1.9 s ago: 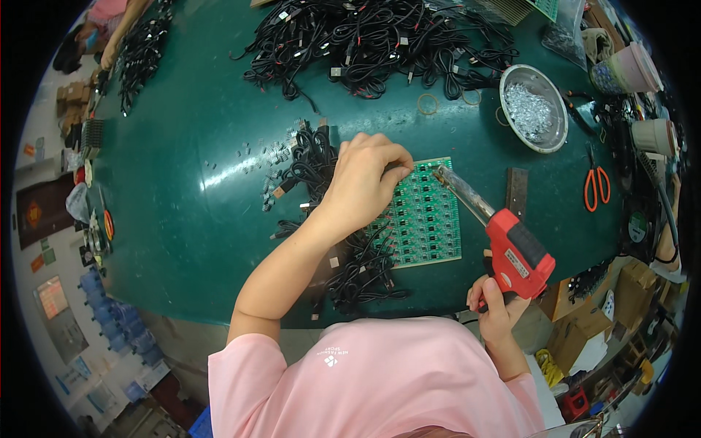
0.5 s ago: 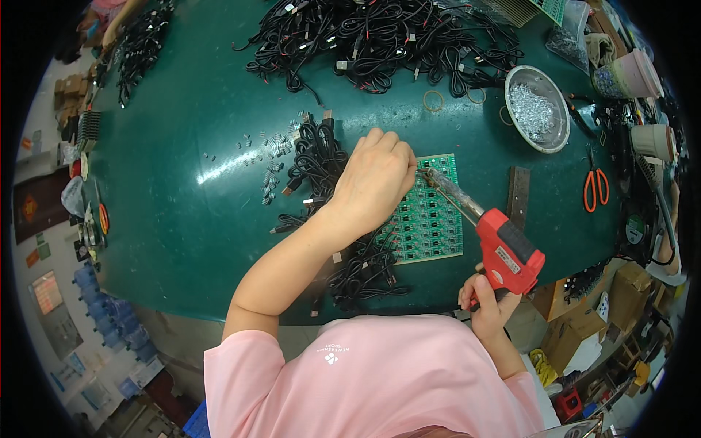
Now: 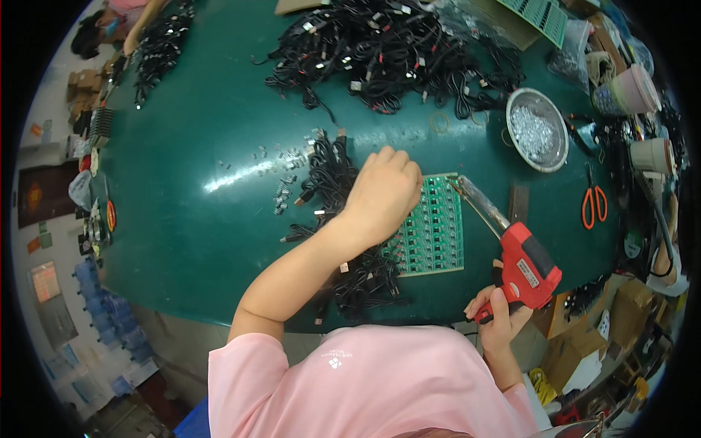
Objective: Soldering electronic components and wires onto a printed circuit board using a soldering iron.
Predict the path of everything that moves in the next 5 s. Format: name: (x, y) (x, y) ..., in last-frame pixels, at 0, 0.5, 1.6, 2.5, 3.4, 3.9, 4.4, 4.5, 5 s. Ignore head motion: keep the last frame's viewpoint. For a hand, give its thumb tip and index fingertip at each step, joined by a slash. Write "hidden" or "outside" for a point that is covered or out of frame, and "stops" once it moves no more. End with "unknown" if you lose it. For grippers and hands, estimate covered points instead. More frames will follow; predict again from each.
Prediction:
red soldering gun: (527, 265) (532, 264) (528, 264) (516, 274) (506, 263) (517, 267) (512, 276) stops
coiled black USB cable: hidden hidden (316, 52) (373, 130) (371, 134) (370, 133) (367, 136) stops
left hand: (413, 185)/(412, 180) (338, 90)/(301, 69) (287, 52)/(289, 50) (413, 192)/(416, 186) stops
right hand: (494, 289)/(500, 261) (505, 285)/(507, 261) (499, 285)/(501, 260) (487, 295)/(491, 272) (479, 288)/(482, 276) (486, 292)/(493, 267) (485, 295)/(490, 271) (483, 296)/(488, 272) (482, 295)/(484, 274)

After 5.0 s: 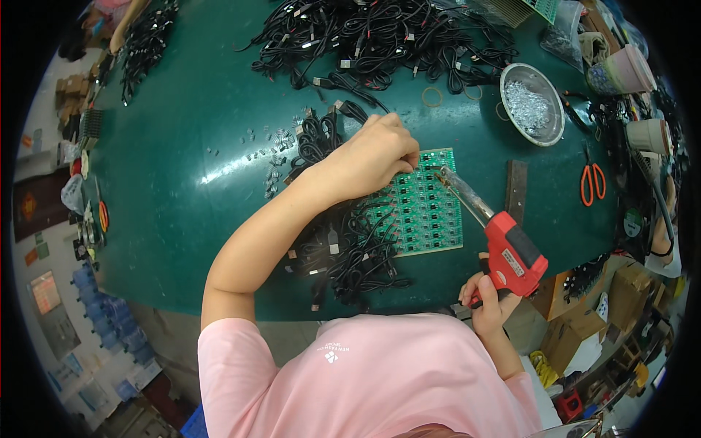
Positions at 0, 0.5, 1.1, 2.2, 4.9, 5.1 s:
left hand: (408, 169)/(411, 160) (409, 170)/(411, 164) (408, 168)/(410, 166) (411, 173)/(413, 169) (395, 116)/(397, 114) (351, 43)/(359, 40)

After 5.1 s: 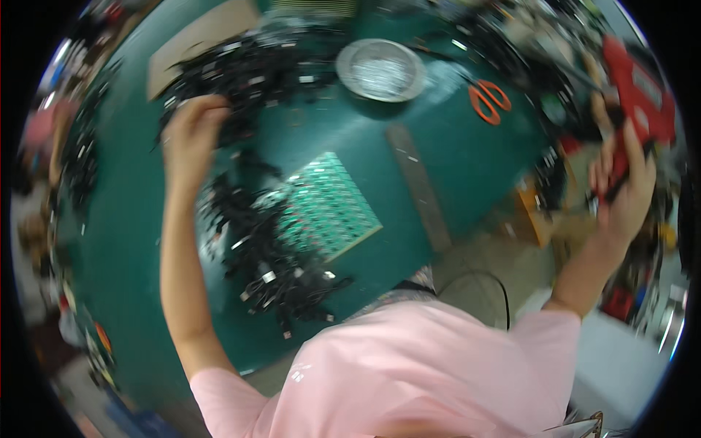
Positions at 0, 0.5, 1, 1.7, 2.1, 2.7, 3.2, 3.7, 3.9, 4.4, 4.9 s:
red soldering gun: (641, 96) (634, 188) (619, 199) (610, 150) hidden (635, 70) (568, 104) (548, 121) (536, 122) (514, 120) (488, 92)
thin silver solder wire: hidden hidden hidden hidden hidden (447, 241) (515, 270) (549, 280) (515, 275) (460, 244) (429, 214)
left hand: (216, 111)/(221, 105) (247, 112)/(246, 112) (342, 103)/(343, 69) (573, 191)/(556, 187) (561, 30)/(528, 39) (484, 209)/(458, 170) (475, 194)/(452, 193) (482, 197)/(466, 199) (481, 196)/(465, 201) (491, 186)/(483, 187) (475, 159)/(464, 158)
right hand: (631, 130)/(614, 114) (661, 137)/(647, 151) (666, 158)/(643, 144) (628, 223)/(604, 194) (503, 231)/(499, 235) (463, 205)/(452, 206) (671, 293)/(661, 276) unknown

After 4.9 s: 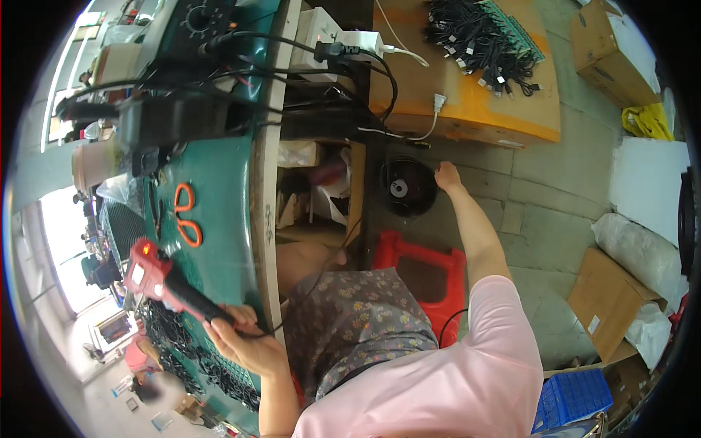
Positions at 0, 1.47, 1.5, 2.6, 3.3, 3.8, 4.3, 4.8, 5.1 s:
red soldering gun: (150, 274) (141, 289) (143, 286) (157, 319) (151, 391) (172, 367) (235, 270) (206, 380) (183, 356)
thin silver solder wire: (427, 192) (418, 175) (414, 176) (226, 275) (346, 423) (332, 308) (291, 340) (246, 374) (250, 376)
left hand: (210, 321)/(222, 307) (196, 340)/(209, 323) (196, 339)/(209, 322) (217, 381)/(228, 362) (216, 421)/(219, 403) (257, 403)/(255, 388) (330, 351)/(291, 342) (263, 407)/(287, 370) (246, 397)/(219, 341)
right hand: (437, 169)/(439, 167) (451, 170)/(449, 168) (458, 173)/(456, 170) (450, 183)/(454, 195) unknown

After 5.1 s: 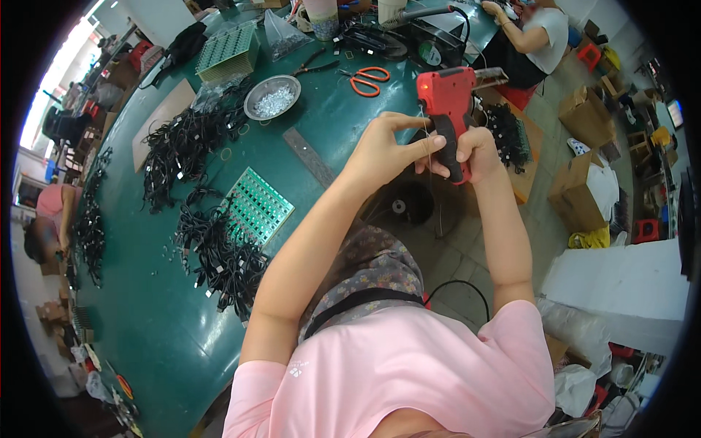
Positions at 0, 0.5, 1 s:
red soldering gun: (446, 94) (454, 72) (457, 33)
thin silver solder wire: (427, 142) (438, 151) (451, 117)
left hand: (440, 139)/(415, 119) (457, 102)/(451, 109) (479, 80)/(466, 71)
right hand: (471, 153)/(431, 142) (448, 135)/(426, 127) (443, 164)/(437, 152)

